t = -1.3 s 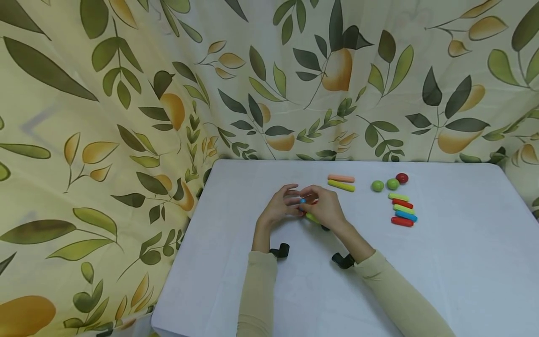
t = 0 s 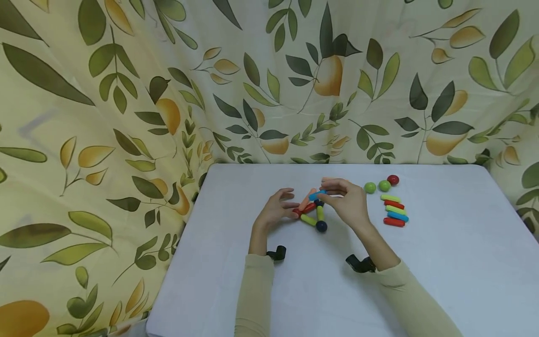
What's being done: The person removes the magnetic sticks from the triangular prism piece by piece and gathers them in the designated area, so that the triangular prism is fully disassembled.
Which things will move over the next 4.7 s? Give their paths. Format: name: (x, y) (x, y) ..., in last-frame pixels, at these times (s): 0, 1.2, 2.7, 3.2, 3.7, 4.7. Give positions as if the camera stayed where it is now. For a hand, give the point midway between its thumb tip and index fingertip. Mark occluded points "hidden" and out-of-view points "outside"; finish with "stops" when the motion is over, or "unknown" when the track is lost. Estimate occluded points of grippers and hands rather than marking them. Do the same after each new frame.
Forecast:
short blue magnetic stick: (317, 196) (377, 210) (398, 229) stops
right hand: (330, 189) (391, 206) (395, 203) (347, 187) (320, 185) (320, 187)

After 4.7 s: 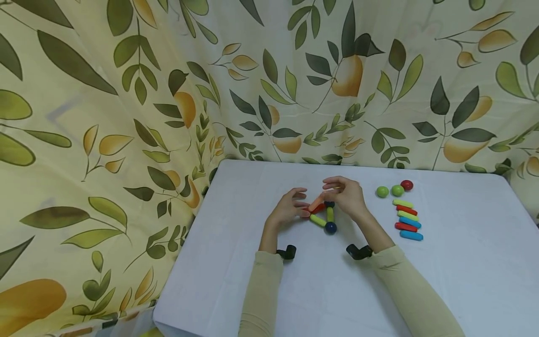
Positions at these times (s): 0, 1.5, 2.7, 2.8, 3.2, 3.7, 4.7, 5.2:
long peach magnetic stick: (318, 201) (338, 186) (344, 192) stops
navy magnetic ball: (329, 203) (329, 203) (329, 203) (329, 203) (329, 203) (323, 200) (313, 198) (312, 197)
short lime-yellow magnetic stick: (330, 214) (330, 214) (330, 214) (330, 214) (330, 214) (327, 211) (321, 207) (319, 210)
short red magnetic stick: (319, 208) (319, 208) (319, 208) (319, 208) (319, 208) (315, 207) (308, 208) (309, 206)
left hand: (318, 202) (318, 203) (318, 203) (318, 203) (318, 203) (317, 204) (315, 196) (329, 204)
right hand: (332, 188) (358, 174) (366, 191) (366, 190) (366, 190) (352, 202) (340, 211) (336, 212)

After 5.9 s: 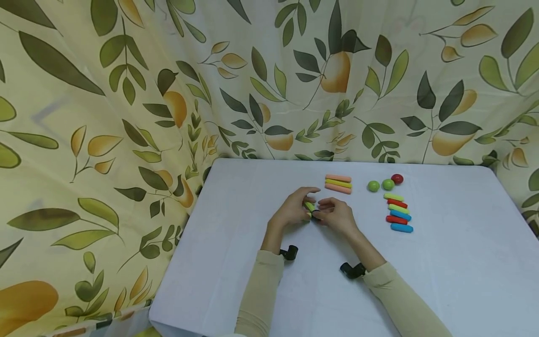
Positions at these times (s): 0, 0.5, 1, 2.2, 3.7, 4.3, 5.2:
navy magnetic ball: (315, 214) (315, 214) (317, 215) (362, 196) (408, 184) stops
left hand: (322, 203) (322, 204) (321, 206) (324, 205) (310, 192) stops
right hand: (326, 208) (326, 208) (328, 207) (372, 190) (424, 175) (360, 179) (316, 202)

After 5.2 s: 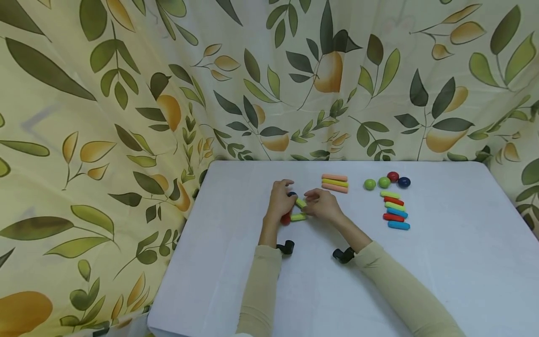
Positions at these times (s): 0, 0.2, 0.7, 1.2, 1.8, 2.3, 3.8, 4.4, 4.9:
short lime-yellow magnetic stick: (301, 203) (300, 203) (304, 205) (323, 202) (356, 209) (380, 222) (396, 234) (400, 232) (400, 232)
left hand: (305, 189) (303, 190) (301, 190) (300, 191) (308, 191) (308, 193) (300, 203) (298, 207) (295, 204)
right hand: (313, 202) (314, 200) (318, 199) (337, 197) (369, 204) (392, 216) (391, 215) (333, 209) (311, 209)

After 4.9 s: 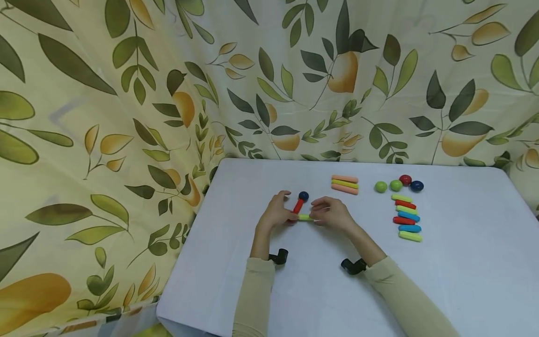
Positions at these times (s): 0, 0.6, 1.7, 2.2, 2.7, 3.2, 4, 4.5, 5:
navy magnetic ball: (303, 196) (305, 196) (306, 193) (305, 193) (305, 193) (306, 193) (306, 193) (314, 202) (318, 211)
short lime-yellow magnetic stick: (306, 217) (305, 216) (356, 218) (382, 225) (396, 234) (409, 242) (417, 244) stops
right hand: (320, 210) (319, 209) (370, 209) (397, 217) (410, 226) (425, 232) (434, 229) (401, 214) (356, 210)

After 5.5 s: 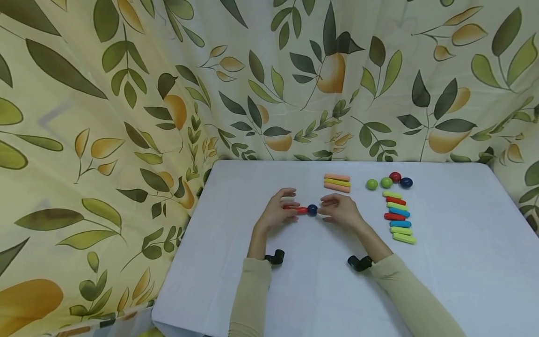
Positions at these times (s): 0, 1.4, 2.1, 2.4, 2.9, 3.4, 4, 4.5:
navy magnetic ball: (312, 210) (312, 213) (344, 196) (355, 185) (357, 182) (360, 183) (359, 181) hidden
right hand: (328, 205) (321, 206) (352, 190) (363, 179) (365, 176) (367, 177) (367, 174) (357, 173)

